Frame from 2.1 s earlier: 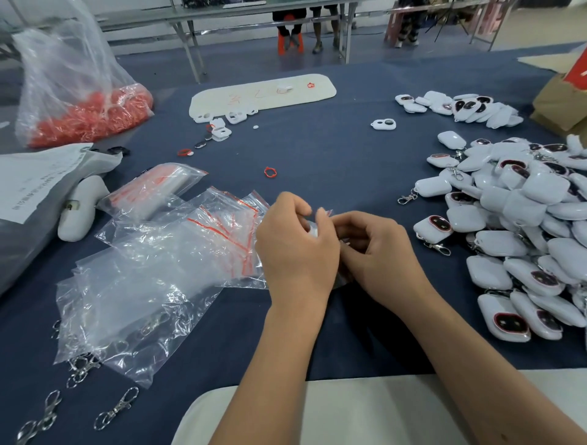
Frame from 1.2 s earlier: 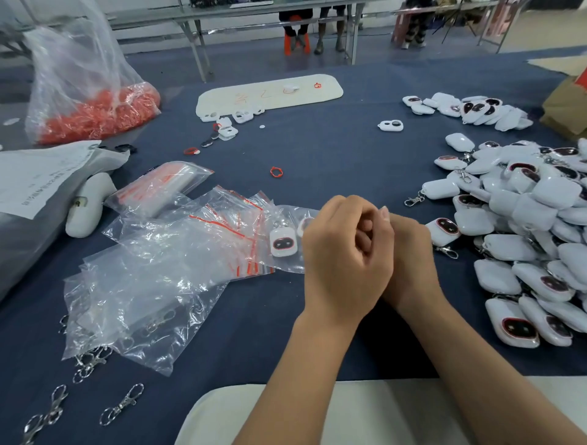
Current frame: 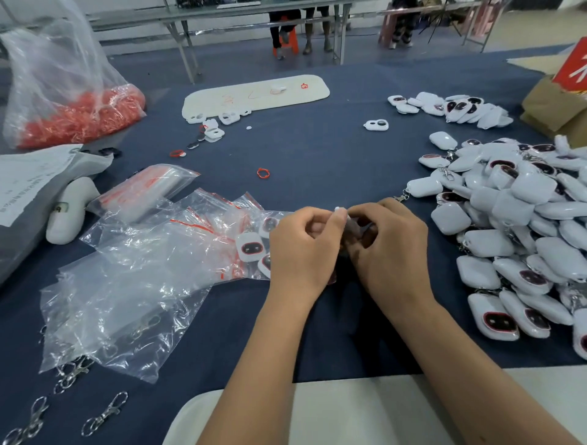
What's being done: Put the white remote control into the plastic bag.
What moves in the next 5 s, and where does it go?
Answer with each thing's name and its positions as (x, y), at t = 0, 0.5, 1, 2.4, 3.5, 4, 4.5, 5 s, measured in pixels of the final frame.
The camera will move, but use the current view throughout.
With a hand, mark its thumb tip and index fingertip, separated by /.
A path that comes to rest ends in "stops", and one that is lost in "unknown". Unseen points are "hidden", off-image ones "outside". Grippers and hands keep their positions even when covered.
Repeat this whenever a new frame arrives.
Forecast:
white keychain remote: (354, 227) (342, 224) (343, 222) (341, 229) (360, 196) outside hidden hidden
white keychain remote: (424, 186) (424, 186) (424, 186) (424, 186) (424, 186) (424, 186) (433, 182) (369, 213)
left hand: (339, 214)/(341, 225) (327, 219)/(329, 218) (330, 219)/(336, 213) (332, 219)/(335, 223) (347, 207)/(350, 195) (574, 91)/(581, 106) (426, 163)/(429, 161) (357, 214)/(364, 198)
right hand: (345, 223)/(346, 220) (359, 223)/(347, 197) (354, 208)/(347, 200) (346, 217)/(340, 214) (360, 198)/(356, 198) (583, 86)/(584, 83) (521, 104)/(533, 111) (380, 194)/(367, 196)

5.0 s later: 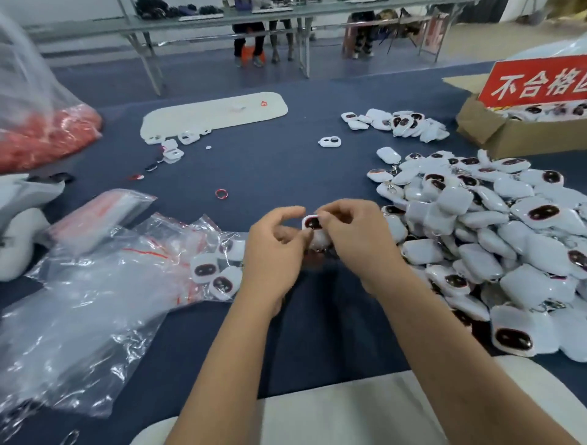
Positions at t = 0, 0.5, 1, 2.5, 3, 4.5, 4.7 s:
clear zip bag holding remotes: (234, 268) (234, 268) (234, 268) (234, 268) (264, 266) (253, 261) (271, 259)
white keychain remote: (316, 231) (278, 250) (278, 252) (277, 234) (293, 224) (263, 246) (270, 241)
left hand: (305, 233)/(310, 218) (273, 243)/(274, 238) (272, 242)/(274, 242) (263, 231)/(270, 225) (259, 227)/(258, 239) (166, 241)/(180, 237) (247, 220)/(249, 238)
right hand: (325, 213)/(314, 215) (288, 238)/(273, 231) (287, 238)/(272, 229) (275, 243)/(273, 228) (289, 232)/(289, 221) (279, 236)/(274, 250) (278, 238)/(274, 240)

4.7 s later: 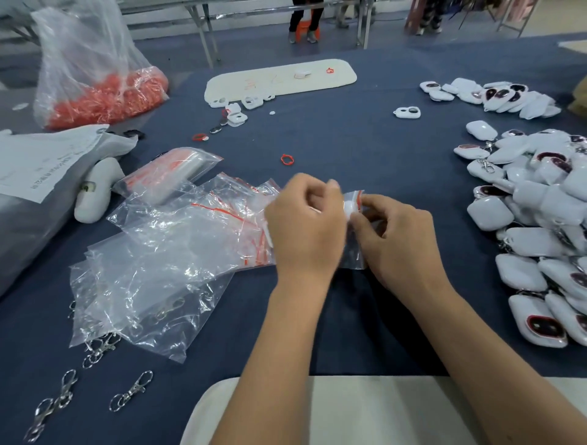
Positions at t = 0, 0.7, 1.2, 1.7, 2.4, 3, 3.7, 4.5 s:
clear zip bag holding remotes: (341, 231) (294, 230) (304, 232) (312, 235) (297, 234) stops
white keychain remote: (349, 209) hidden hidden (325, 225) hidden hidden hidden hidden
white keychain remote: (490, 213) (490, 213) (490, 213) (490, 213) (434, 215) (386, 217) (376, 209) (382, 206)
left hand: (328, 183)/(328, 203) (343, 213)/(338, 219) (359, 183)/(355, 199) (409, 223)/(402, 213) (357, 198)/(363, 214) (359, 194)/(366, 186) (357, 212)/(357, 218) (364, 214)/(366, 220)
right hand: (356, 208)/(350, 210) (378, 218)/(348, 209) (406, 181)/(384, 214) (419, 219)/(415, 194) (414, 224)/(409, 195) (393, 188)/(378, 204) (386, 194)/(376, 199) (396, 184)/(381, 188)

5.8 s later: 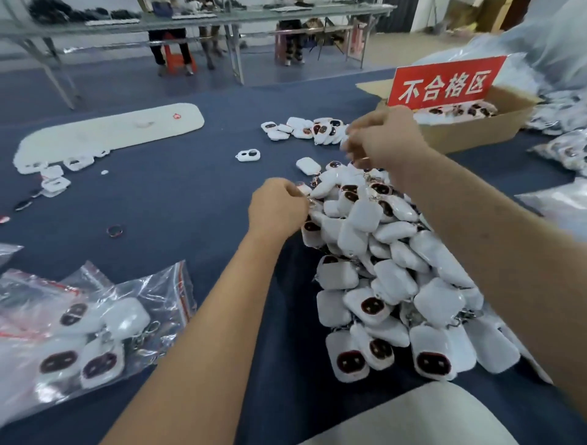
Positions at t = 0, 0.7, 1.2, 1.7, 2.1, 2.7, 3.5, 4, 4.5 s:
clear zip bag holding remotes: (108, 332) (108, 332) (108, 332) (108, 332) (108, 332) (108, 332) (122, 323) (114, 322) (94, 328)
white keychain remote: (306, 207) (189, 291) (171, 310) (169, 304) (173, 301) (174, 300) (179, 278) (177, 281) hidden
left hand: (296, 203)/(305, 206) (195, 285)/(196, 268) (156, 302)/(173, 287) (160, 298)/(162, 297) (164, 294)/(166, 298) (167, 292)/(170, 290) (134, 281)/(133, 287) (147, 304)/(153, 303) (156, 285)/(158, 285)
right hand: (360, 139)/(350, 138) (210, 273)/(197, 271) (186, 292)/(172, 295) (192, 293)/(179, 290) (194, 290)/(181, 287) (182, 289)/(173, 290) (191, 278)/(182, 277) (186, 269)/(190, 268) (176, 281)/(171, 291)

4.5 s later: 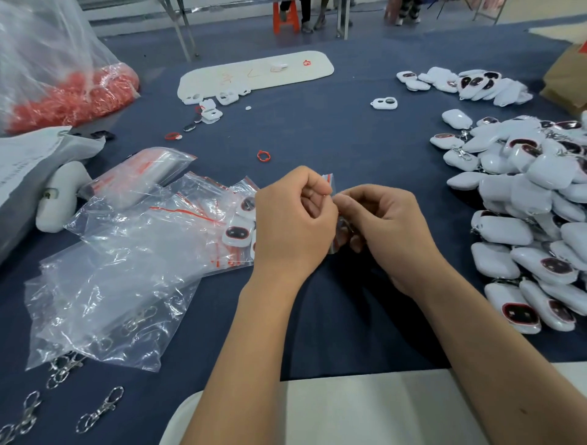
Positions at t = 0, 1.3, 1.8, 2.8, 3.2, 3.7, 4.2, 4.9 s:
clear zip bag holding remotes: (271, 223) (290, 227) (280, 227) (280, 227) (280, 227) (280, 227) (280, 227) (282, 220)
white keychain remote: hidden (293, 213) (270, 212) stops
white keychain remote: (466, 181) (425, 189) (353, 198) (343, 202) (351, 203) (348, 188) (395, 169) (356, 200)
left hand: (322, 199)/(328, 197) (374, 227)/(370, 211) (327, 191)/(337, 195) (337, 193)/(337, 194) (342, 195)/(342, 195) (342, 185)/(341, 185) (379, 216)/(378, 214) (324, 216)/(328, 220)
right hand: (339, 199)/(332, 207) (402, 211)/(396, 188) (365, 187)/(351, 185) (355, 189)/(341, 181) (356, 189)/(346, 188) (356, 187)/(346, 181) (396, 173)/(389, 174) (371, 194)/(353, 189)

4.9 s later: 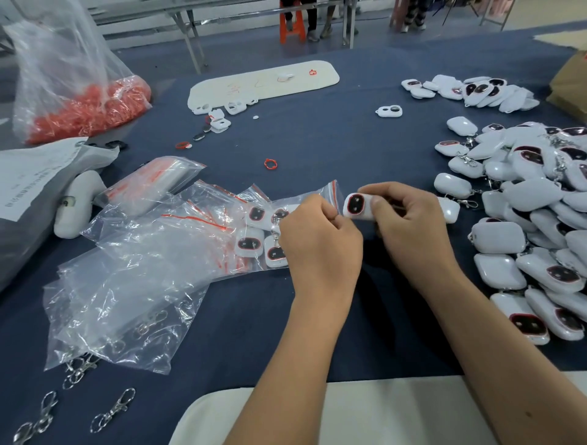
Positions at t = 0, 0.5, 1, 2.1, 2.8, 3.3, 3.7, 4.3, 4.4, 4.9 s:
clear zip bag holding remotes: (289, 227) (295, 225) (320, 226) (298, 236) (292, 235) stops
white keychain remote: (361, 206) (342, 226) (323, 245) (313, 253) (302, 252) (302, 252) (302, 252) hidden hidden hidden
white keychain remote: (448, 210) (448, 210) (448, 210) (410, 210) (368, 204) (375, 201) (372, 204) (361, 205) (361, 204) (366, 207)
left hand: (330, 222)/(334, 226) (345, 207)/(349, 214) (275, 195)/(285, 187) (372, 234)/(384, 228) (354, 193)/(356, 197) (366, 198)/(362, 188) (361, 193)/(363, 197) (349, 197)/(353, 195) (348, 197)/(354, 195) (349, 197)/(358, 193)
right hand: (376, 201)/(359, 195) (370, 185)/(344, 198) (354, 191)/(346, 227) (403, 215)/(400, 197) (367, 192)/(362, 180) (384, 180)/(371, 194) (378, 190)/(364, 195) (372, 192)/(359, 191) (370, 192)/(357, 191) (370, 194)/(362, 196)

